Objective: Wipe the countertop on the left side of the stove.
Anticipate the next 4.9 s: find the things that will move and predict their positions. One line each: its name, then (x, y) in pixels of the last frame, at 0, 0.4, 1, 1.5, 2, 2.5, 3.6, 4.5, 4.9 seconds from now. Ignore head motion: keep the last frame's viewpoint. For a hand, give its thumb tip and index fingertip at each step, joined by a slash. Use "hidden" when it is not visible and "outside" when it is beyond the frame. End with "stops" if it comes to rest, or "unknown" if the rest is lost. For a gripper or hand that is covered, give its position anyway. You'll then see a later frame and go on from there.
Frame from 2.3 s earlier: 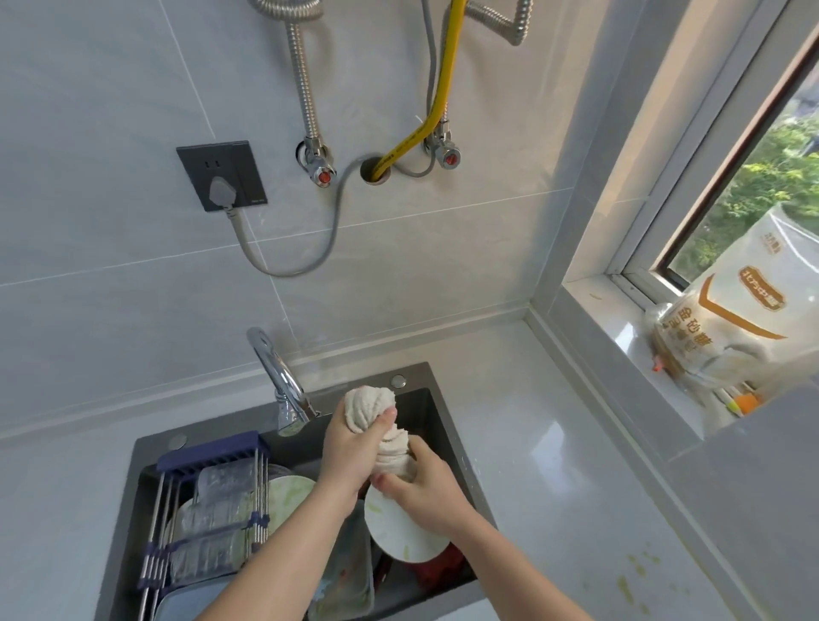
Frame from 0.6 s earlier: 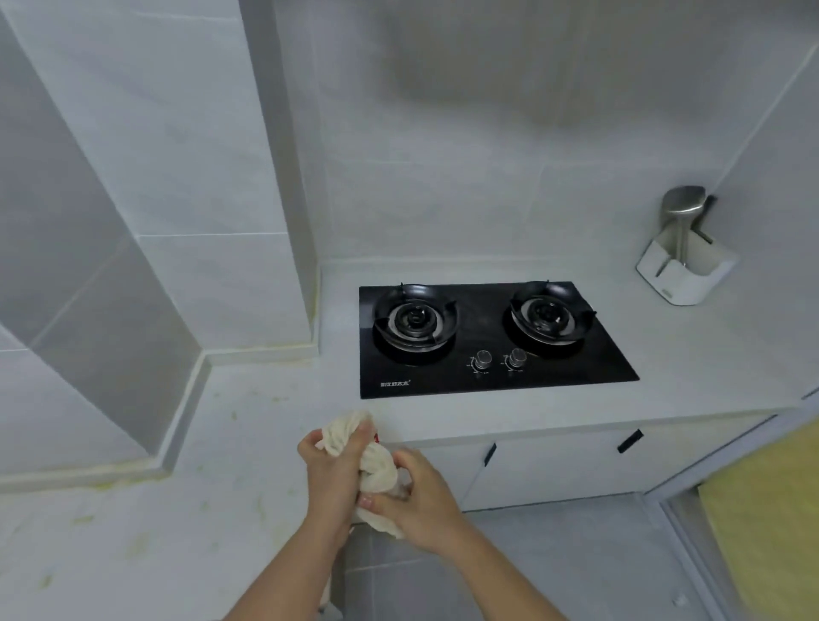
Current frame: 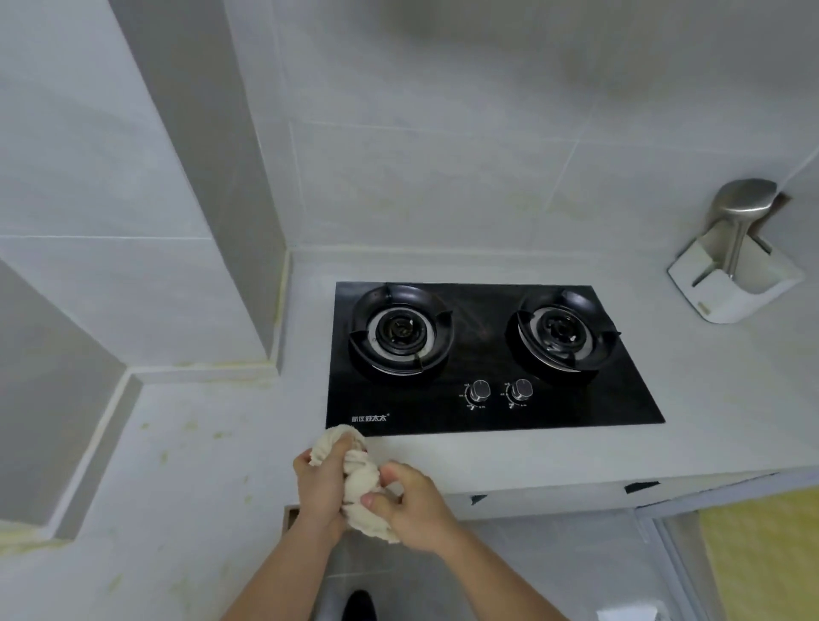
cream rag with red print: (357, 479) (369, 449) (350, 422) (331, 438) (331, 438) (331, 438) (323, 438) (359, 439) (354, 436)
left hand: (353, 436)/(330, 447) (368, 401)/(341, 412) (374, 443)/(361, 398) (494, 388)/(474, 379) (481, 388)/(472, 380) (476, 371)/(471, 365) (403, 406)/(378, 375) (339, 421)/(351, 405) (331, 412)/(347, 413)
right hand: (361, 495)/(366, 491) (387, 456)/(375, 433) (483, 409)/(486, 423) (517, 390)/(526, 377) (517, 387)/(515, 380) (512, 371)/(509, 366) (483, 401)/(493, 411) (373, 422)/(379, 421) (380, 415)/(383, 405)

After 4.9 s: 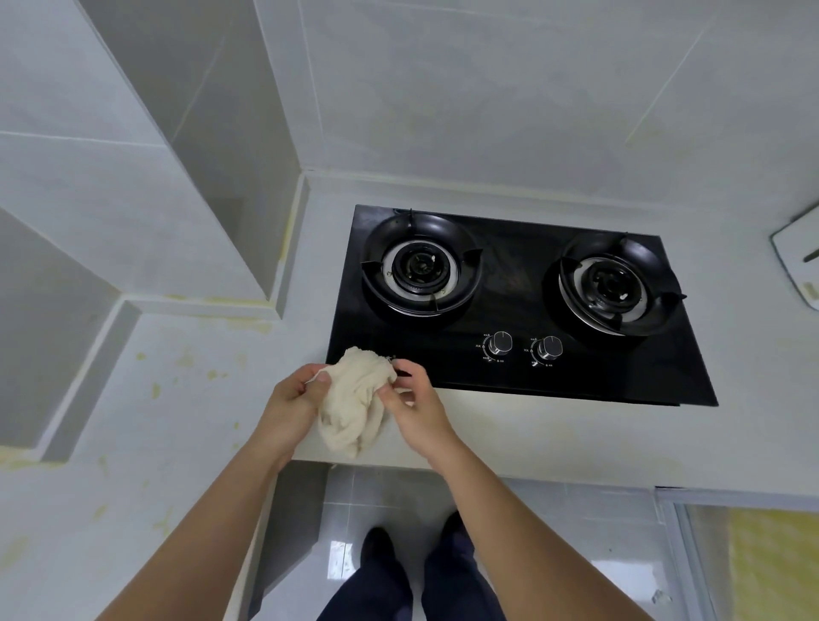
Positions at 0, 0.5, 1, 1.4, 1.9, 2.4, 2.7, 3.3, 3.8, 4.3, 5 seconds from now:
cream rag with red print: (352, 399) (329, 389) (358, 393) (320, 368) (307, 365) (331, 409) (336, 425) (343, 413) (491, 420) (658, 425) (667, 426)
left hand: (324, 374)/(342, 377) (240, 354)/(242, 338) (335, 425)/(333, 392) (285, 332)/(298, 335) (247, 324)/(293, 315) (331, 423)/(330, 398) (367, 454)/(365, 397) (383, 453)/(368, 404) (559, 462)/(533, 413) (709, 469)/(690, 422) (723, 466)/(716, 425)
right hand: (379, 384)/(386, 372) (410, 371)/(418, 390) (394, 358)/(420, 375) (372, 398)/(373, 360) (339, 366)/(372, 352) (345, 418)/(352, 384) (432, 431)/(425, 419) (416, 407)/(420, 406) (584, 427)/(587, 435) (747, 457)/(750, 444) (741, 461)/(739, 439)

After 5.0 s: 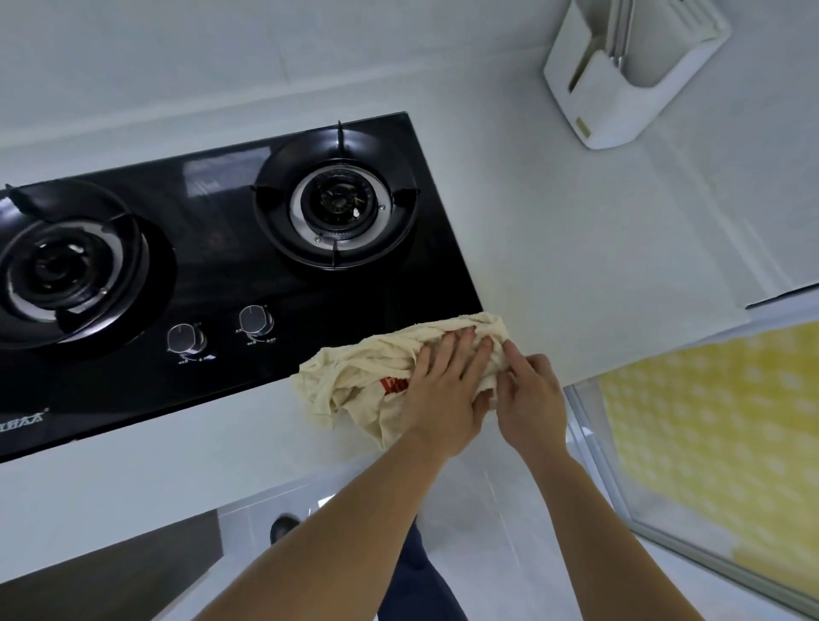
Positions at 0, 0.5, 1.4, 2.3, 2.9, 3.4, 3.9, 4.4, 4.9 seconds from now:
cream rag with red print: (397, 375) (265, 415) outside outside outside outside outside outside outside
left hand: (485, 388)/(479, 339) (346, 438)/(348, 389) outside (172, 358)/(168, 303) (193, 352)/(196, 329) (193, 363)/(200, 341) (192, 374)/(200, 347) outside outside
right hand: (507, 372)/(505, 346) (370, 402)/(372, 376) outside (216, 368)/(243, 311) (237, 335)/(242, 323) (240, 348)/(246, 330) (248, 351)/(252, 331) (89, 396)/(65, 377) outside

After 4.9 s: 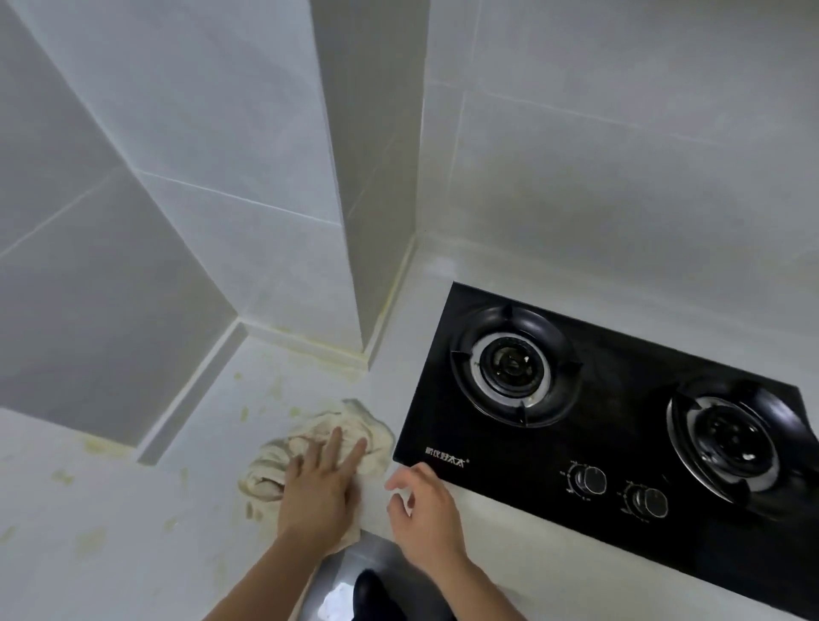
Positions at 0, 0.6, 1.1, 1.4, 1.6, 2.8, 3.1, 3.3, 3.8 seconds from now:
cream rag with red print: (316, 467) (319, 457) (393, 390) (431, 322) (428, 296) (420, 286) (420, 289) (416, 306) (402, 355)
left hand: (348, 504)/(354, 472) (349, 439)/(360, 401) (435, 402)/(420, 345) (435, 369)/(426, 323) (436, 375)/(424, 330) (432, 358)/(435, 313) (432, 356)/(434, 313) (428, 364)/(432, 322) (399, 436)/(412, 386)
right hand: (395, 498)/(385, 492) (399, 436)/(391, 433) (428, 338)/(426, 333) (449, 271)/(444, 275) (455, 243)/(449, 246) (417, 234)/(420, 228) (412, 244)/(415, 242) (404, 270)/(410, 268) (382, 343)/(379, 336)

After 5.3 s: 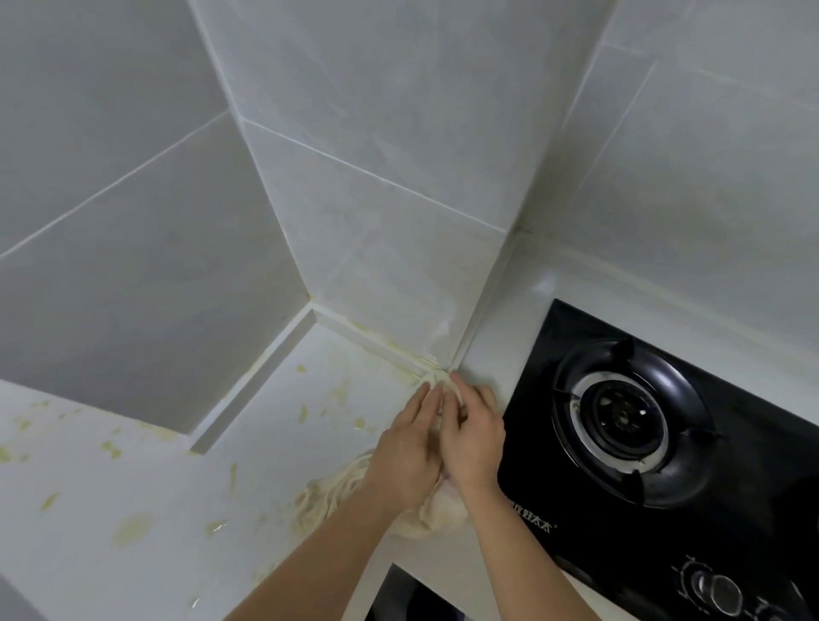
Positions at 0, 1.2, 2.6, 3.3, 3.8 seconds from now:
cream rag with red print: (390, 474) (407, 472) (368, 428) (352, 413) (339, 421)
left hand: (439, 436)/(440, 382) (434, 362)/(431, 391) (356, 370)/(347, 342) (329, 337)/(326, 323) (335, 340)/(319, 313)
right hand: (448, 392)/(449, 371) (446, 401)/(447, 384) (380, 414)/(385, 369) (350, 396)/(355, 359) (338, 387)/(332, 357)

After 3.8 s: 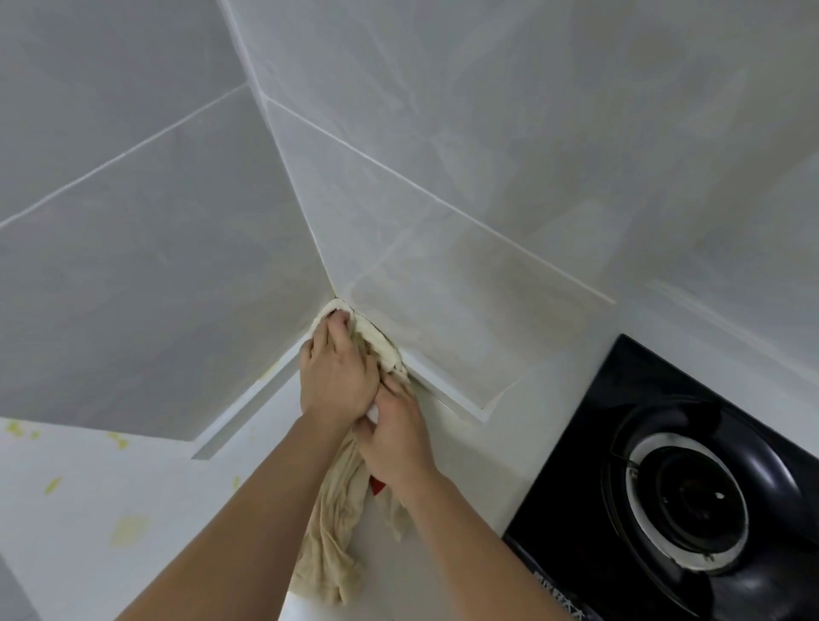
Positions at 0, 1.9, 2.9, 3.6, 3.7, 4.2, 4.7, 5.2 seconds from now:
cream rag with red print: (352, 448) (394, 513) (338, 469) (296, 456) (289, 464) (284, 486) (353, 469) (360, 413)
left hand: (359, 355)/(345, 321) (528, 469)/(509, 398) (361, 363)/(335, 314) (231, 486)/(220, 415) (225, 495)/(209, 423) (224, 559)/(221, 514) (355, 431)/(345, 386) (359, 380)/(339, 342)
right hand: (356, 409)/(353, 373) (482, 546)/(481, 539) (341, 429)/(328, 411) (257, 532)/(248, 520) (251, 539)/(238, 522) (262, 543)/(267, 458) (360, 515)/(372, 442) (375, 449)/(375, 397)

